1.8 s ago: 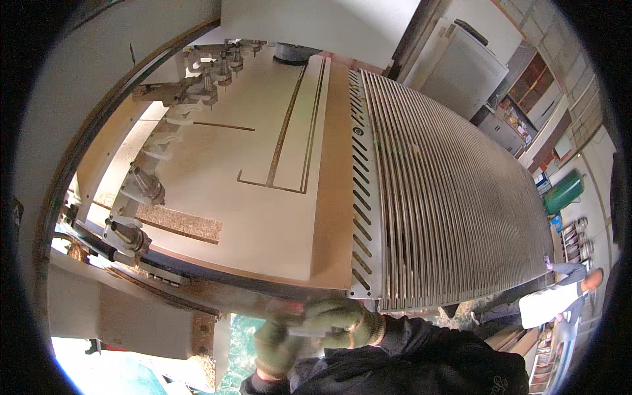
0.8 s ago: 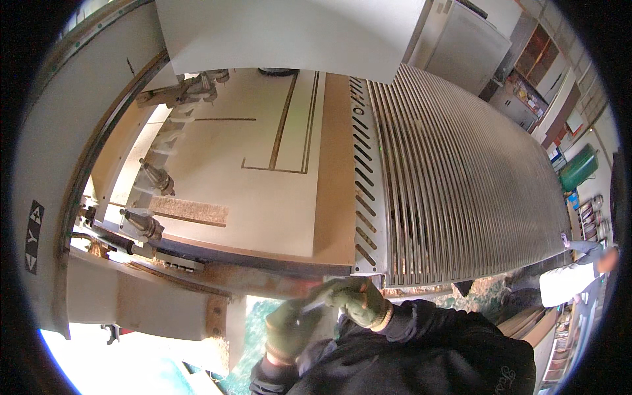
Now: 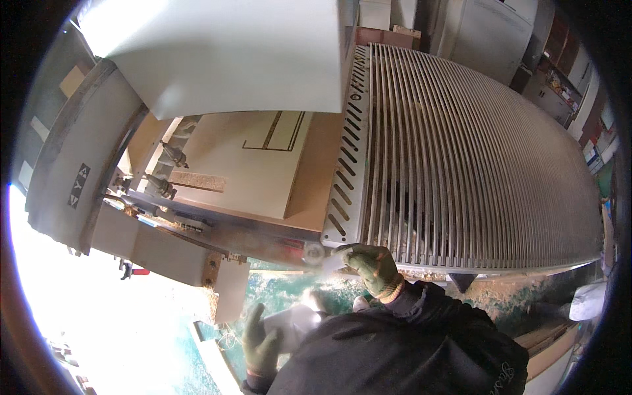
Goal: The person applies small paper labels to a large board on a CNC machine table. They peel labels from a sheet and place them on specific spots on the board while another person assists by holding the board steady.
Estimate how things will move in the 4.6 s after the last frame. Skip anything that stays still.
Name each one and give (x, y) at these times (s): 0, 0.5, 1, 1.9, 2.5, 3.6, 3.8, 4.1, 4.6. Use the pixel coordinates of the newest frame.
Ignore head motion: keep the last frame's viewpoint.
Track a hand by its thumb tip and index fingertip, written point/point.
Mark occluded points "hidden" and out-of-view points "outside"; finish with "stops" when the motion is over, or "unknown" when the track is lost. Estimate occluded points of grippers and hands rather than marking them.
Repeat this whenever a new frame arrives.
strip of label backing paper: (290, 326) (296, 342) (288, 341) (284, 348) (286, 344) (226, 217) (234, 187) (246, 190) (247, 189)
small white printed label: (334, 263) (364, 262) (373, 263) (373, 266) (379, 265) (297, 173) (277, 135) (269, 129) (267, 127)
left hand: (278, 333)/(255, 305) (308, 357)/(270, 325) (295, 353)/(256, 322) (284, 358)/(248, 331) (284, 351)/(255, 327) (226, 222)/(216, 200) (237, 191)/(228, 170) (251, 194)/(242, 177) (250, 197)/(239, 178)
right hand: (346, 260)/(338, 254) (378, 267)/(377, 262) (392, 264)/(383, 259) (391, 266)/(381, 259) (399, 264)/(388, 259) (298, 170)/(296, 168) (279, 130)/(280, 133) (271, 121)/(272, 126) (272, 118)/(271, 121)

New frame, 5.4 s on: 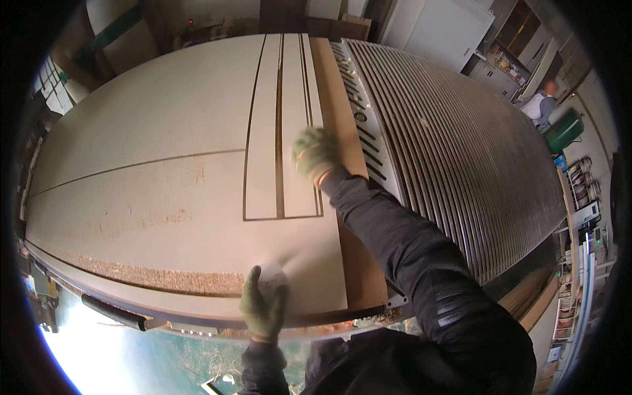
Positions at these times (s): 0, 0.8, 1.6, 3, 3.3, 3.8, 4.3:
left hand: (279, 290)/(255, 268) (277, 287)/(252, 269) (271, 274)/(244, 252) (286, 285)/(263, 272) (284, 288)/(262, 276) (283, 287)/(260, 277) (280, 281)/(258, 271)
right hand: (292, 155)/(297, 150) (275, 119)/(291, 95) (332, 258)/(334, 246) (281, 120)/(279, 116) (278, 120)/(277, 117) (259, 116)/(260, 114) (319, 274)/(324, 267)

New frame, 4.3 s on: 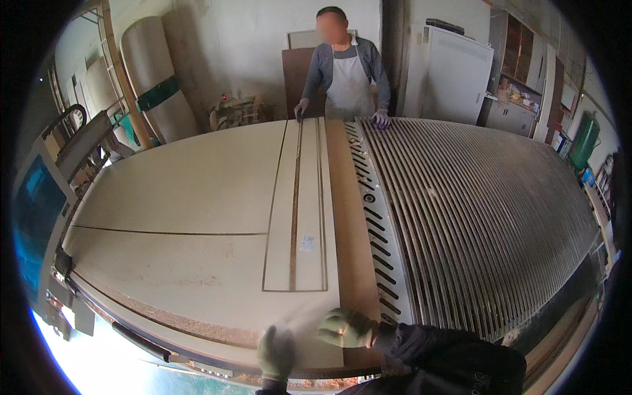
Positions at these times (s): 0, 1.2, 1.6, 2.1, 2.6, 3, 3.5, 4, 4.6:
strip of label backing paper: (283, 339) (285, 390) outside outside outside outside outside outside outside
left hand: (289, 339)/(271, 329) (287, 392)/(257, 380) outside outside outside outside outside outside outside
right hand: (319, 335)/(324, 329) (339, 215)/(338, 208) (328, 324)/(329, 316) (331, 353)/(332, 347) (330, 351)/(330, 344) (335, 348)/(334, 342) (338, 344)/(335, 340) (335, 347)/(333, 342) (332, 345)/(330, 341)

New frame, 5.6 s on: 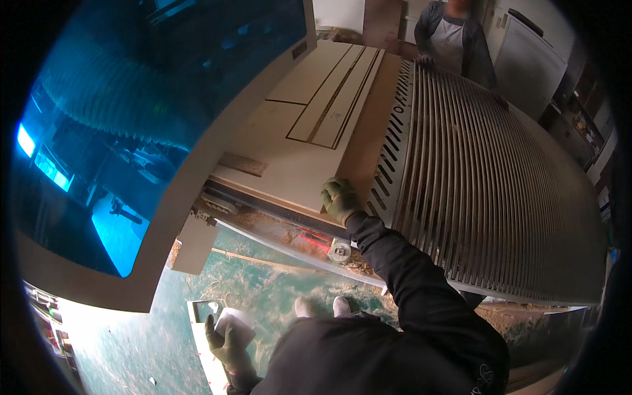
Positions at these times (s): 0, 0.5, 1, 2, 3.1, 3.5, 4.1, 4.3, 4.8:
strip of label backing paper: (235, 328) (251, 325) (311, 336) (335, 336) (344, 331) (333, 326) (290, 304) (259, 298) (226, 294)
left hand: (229, 326)/(207, 314) (248, 328)/(227, 307) (312, 340)/(285, 320) (352, 356)/(310, 340) (355, 350)/(307, 321) (333, 335)/(298, 306) (289, 318)/(258, 281) (258, 307)/(237, 275) (236, 314)/(204, 280)
right hand: (324, 192)/(325, 190) (343, 237)/(341, 237) (337, 347)/(320, 329) (349, 342)/(337, 337) (360, 332)/(347, 327) (350, 329)/(335, 319) (304, 312)/(291, 290) (273, 314)/(262, 289) (246, 307)/(234, 286)

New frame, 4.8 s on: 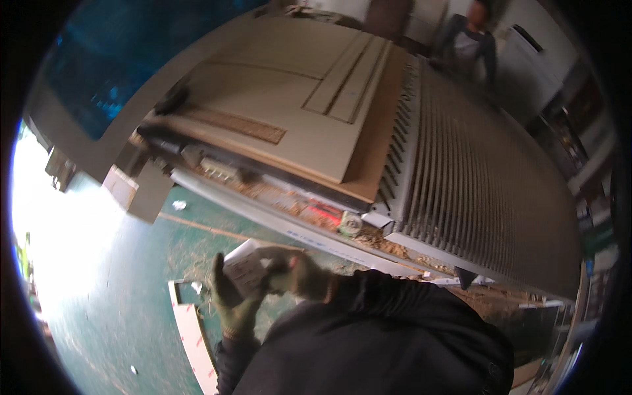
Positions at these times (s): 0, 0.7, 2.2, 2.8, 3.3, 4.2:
strip of label backing paper: (246, 269) (266, 210) (259, 181) (229, 211) (224, 201) (222, 190)
small white printed label: hidden hidden (252, 165) (339, 88) (334, 89) (323, 91)
left hand: (263, 291)/(217, 252) (266, 221)/(235, 192) (250, 190)/(252, 156) (222, 218)/(218, 199) (218, 208)/(212, 193) (219, 207)/(213, 180)
right hand: (269, 283)/(252, 259) (304, 217)/(299, 170) (267, 163)/(262, 167) (339, 87)/(345, 90) (315, 102)/(333, 97) (284, 136)/(280, 135)

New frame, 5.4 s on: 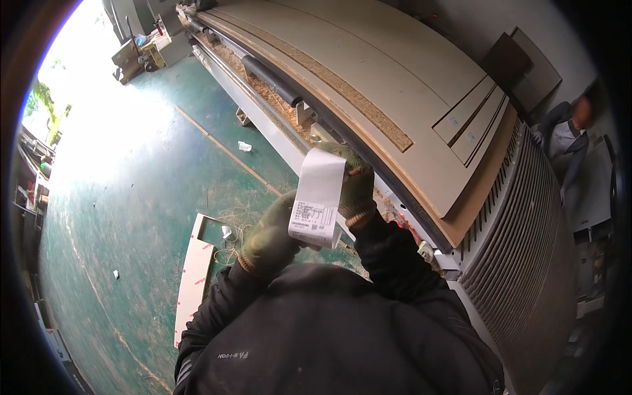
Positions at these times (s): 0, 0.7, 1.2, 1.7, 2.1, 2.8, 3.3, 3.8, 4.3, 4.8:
strip of label backing paper: (317, 200) (277, 203) (279, 211) (268, 210) (247, 215) (245, 222) (248, 223) (256, 228) (257, 236) (276, 258)
left hand: (303, 235)/(309, 196) (278, 221)/(280, 207) (282, 235)/(276, 206) (268, 222)/(263, 216) (239, 228)/(236, 209) (239, 229)/(239, 213) (244, 239)/(242, 223) (249, 236)/(241, 241) (250, 251)/(243, 248) (261, 289)/(258, 246)
right hand: (322, 160)/(320, 152) (317, 231)/(311, 212) (286, 239)/(281, 223) (282, 248)/(271, 234) (280, 243)/(274, 228) (281, 246)/(275, 231) (285, 246)/(277, 232) (339, 232)/(338, 224) (367, 253)/(366, 244) (339, 281)/(338, 273)

